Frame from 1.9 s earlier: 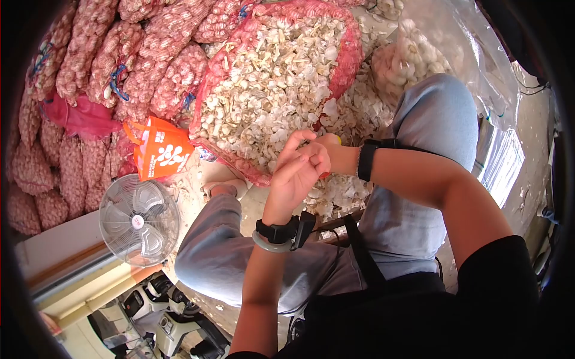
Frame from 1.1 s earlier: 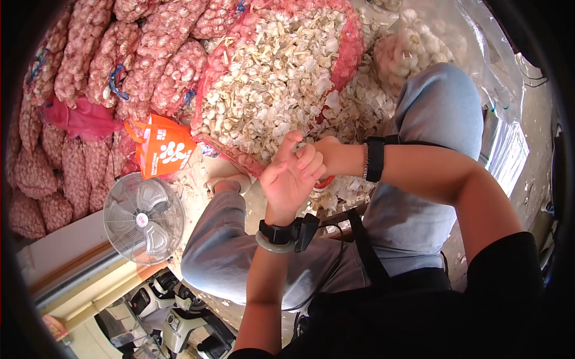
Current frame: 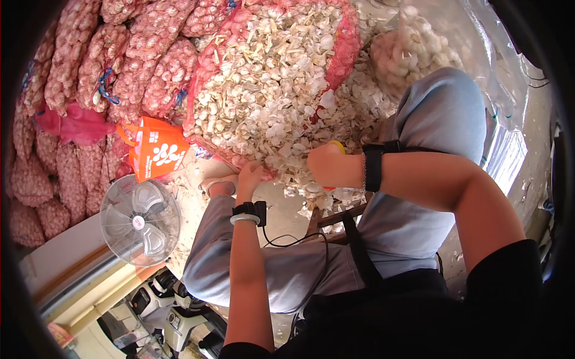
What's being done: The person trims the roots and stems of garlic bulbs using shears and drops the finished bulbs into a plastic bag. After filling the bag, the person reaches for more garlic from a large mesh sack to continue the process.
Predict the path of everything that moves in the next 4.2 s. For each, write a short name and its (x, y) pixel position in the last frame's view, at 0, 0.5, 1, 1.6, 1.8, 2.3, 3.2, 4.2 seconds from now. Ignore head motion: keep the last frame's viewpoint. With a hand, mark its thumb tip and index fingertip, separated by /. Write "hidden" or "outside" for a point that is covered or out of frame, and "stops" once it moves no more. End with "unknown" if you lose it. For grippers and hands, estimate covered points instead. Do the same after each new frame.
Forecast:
scissors with orange and yellow handles: (336, 148) (339, 150) (343, 152) (347, 159) (346, 158) (343, 160) (258, 96) (252, 100)
white garlic bulb: hidden hidden hidden hidden hidden hidden (195, 146) (253, 141)
left hand: (263, 165)/(260, 162) (254, 150)/(243, 132) (277, 84)/(274, 82) (282, 67)/(282, 65) (280, 71)/(276, 70) (285, 64)/(279, 71) (170, 156)/(178, 160) (239, 169)/(221, 143)
right hand: (331, 182)/(320, 170) (332, 183)/(324, 175) (341, 186)/(330, 177) (347, 197)/(337, 186) (345, 196)/(335, 186) (347, 200)/(338, 192) (279, 120)/(287, 99) (235, 127)/(247, 128)

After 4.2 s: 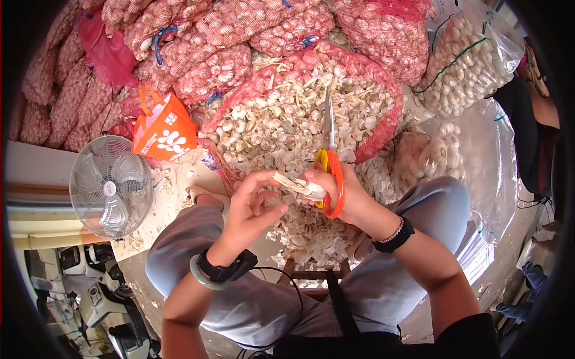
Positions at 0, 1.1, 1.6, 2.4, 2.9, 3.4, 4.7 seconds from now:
scissors with orange and yellow handles: (330, 156) (333, 156) (325, 167) (316, 172) (299, 187) (300, 192) (305, 181)
white garlic bulb: (312, 190) (315, 183) (306, 199) (253, 172) (244, 174) (251, 181) (248, 171)
left hand: (284, 207)/(280, 177) (304, 225)/(326, 206) (312, 219)/(314, 200) (267, 184)/(235, 153) (257, 182)/(226, 151) (259, 190)/(242, 153) (259, 184)/(244, 162)
right hand: (306, 171)/(308, 175) (316, 162)/(308, 169) (309, 179)/(302, 179) (301, 210)/(317, 177) (298, 228)/(311, 178) (294, 216)/(315, 190) (291, 200)/(307, 193)

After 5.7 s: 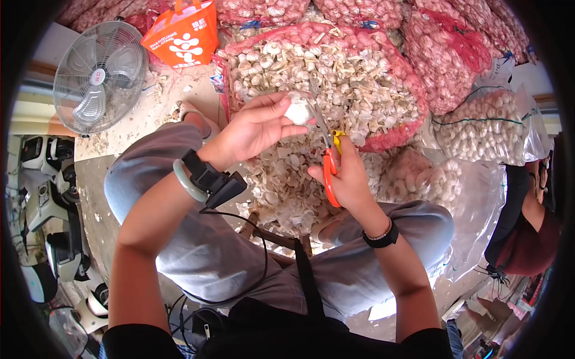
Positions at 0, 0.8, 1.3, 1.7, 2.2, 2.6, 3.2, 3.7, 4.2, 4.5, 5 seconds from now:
scissors with orange and yellow handles: (328, 144) (330, 145) (329, 143) (331, 143) (342, 139) (336, 134) (333, 140) (342, 134) (371, 144) (372, 148) (397, 131)
white garlic bulb: (299, 109) (297, 105) (295, 105) (296, 106) (293, 102) (286, 96) (293, 100) (306, 119) (317, 146) (319, 149) (320, 160)
left hand: (283, 97)/(305, 96) (290, 103)/(301, 86) (276, 94)/(298, 93) (283, 97)/(303, 92) (273, 84)/(302, 92) (265, 81)/(294, 88) (273, 89)/(290, 92) (290, 104)/(313, 104) (309, 142)/(315, 131) (311, 144)/(320, 138) (313, 144)/(327, 146)
right hand: (305, 172)/(334, 144) (306, 174)/(333, 144) (306, 172)/(337, 138) (310, 171)/(339, 142) (316, 161)/(344, 144) (314, 163)/(352, 132) (315, 162)/(341, 146) (325, 150)/(350, 152) (328, 155)/(348, 141) (335, 154)/(350, 145) (360, 135)/(377, 131)

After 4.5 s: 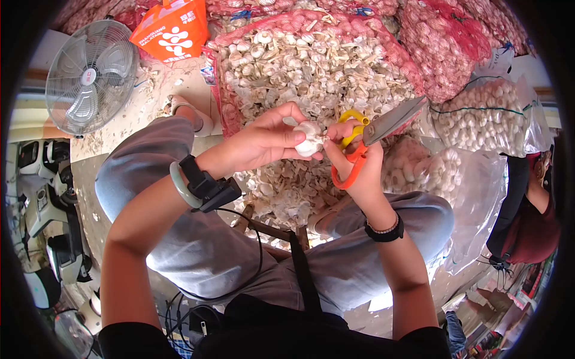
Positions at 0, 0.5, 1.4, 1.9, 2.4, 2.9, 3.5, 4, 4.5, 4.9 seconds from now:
scissors with orange and yellow handles: (367, 136) (394, 119) (342, 126) (342, 126) (337, 132) (334, 134) (351, 118) (360, 116) (343, 117) (323, 128)
white garlic bulb: (309, 139) (309, 150) (279, 99) (280, 104) (286, 108) (286, 101) (307, 138) (301, 142) (293, 120) (270, 102)
left hand: (300, 134)/(310, 127) (301, 133)/(318, 135) (270, 80)/(294, 91) (272, 85)/(291, 99) (277, 94)/(294, 99) (274, 89)/(291, 80) (300, 144)/(301, 130) (309, 158)/(313, 138) (283, 105)/(301, 108) (260, 85)/(280, 88)
right hand: (326, 144)/(342, 134) (353, 123)/(372, 118) (327, 154)/(357, 119) (329, 150)/(360, 119) (324, 154)/(347, 135) (324, 152)/(348, 149) (311, 143)/(326, 126) (318, 142)/(334, 129) (316, 146)/(342, 119) (306, 168)/(340, 125)

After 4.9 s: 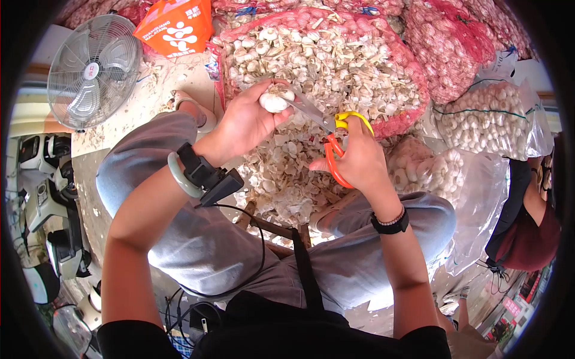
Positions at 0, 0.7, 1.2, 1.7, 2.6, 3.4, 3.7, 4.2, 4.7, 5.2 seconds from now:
scissors with orange and yellow handles: (330, 125) (329, 130) (330, 138) (333, 132) (339, 126) (336, 129) (339, 127) (336, 127) (338, 124) (341, 125)
white garlic bulb: (277, 98) (276, 106) (277, 106) (280, 110) (276, 109) (282, 118) (284, 111) (281, 107) (289, 104) (288, 100)
left hand: (267, 80)/(288, 84) (268, 80)/(286, 97) (267, 72)/(288, 97) (272, 79)/(285, 100) (260, 68)/(287, 100) (265, 73)/(295, 105) (262, 71)/(300, 96) (263, 67)/(298, 92) (285, 92)/(298, 85) (295, 115)/(295, 85)
right hand: (312, 165)/(346, 122) (317, 163)/(343, 123) (317, 171)/(339, 141) (318, 161)/(346, 128) (327, 151)/(354, 118) (331, 151)/(355, 118) (332, 144)/(356, 117) (331, 148)/(354, 123) (327, 148)/(352, 120) (332, 145)/(355, 121)

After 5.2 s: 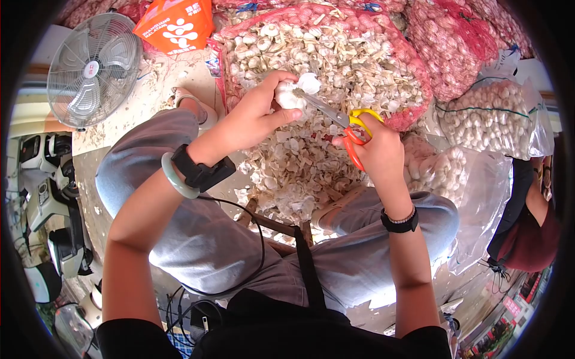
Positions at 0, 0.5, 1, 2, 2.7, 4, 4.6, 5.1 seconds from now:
white garlic bulb: (290, 96) (285, 95) (283, 93) (288, 91) (283, 93) (280, 103) (279, 114) (280, 116)
left hand: (297, 111)/(297, 81) (296, 111)/(289, 81) (293, 110)/(284, 79) (295, 104)/(288, 82) (267, 65)/(302, 85) (276, 76)/(302, 111) (286, 89)/(298, 117) (285, 92)/(297, 120)
right hand: (335, 143)/(358, 118) (325, 147)/(354, 119) (321, 149)/(351, 123) (325, 141)/(351, 125) (323, 146)/(362, 116) (330, 145)/(361, 113) (331, 153)/(356, 118) (331, 150)/(354, 119)

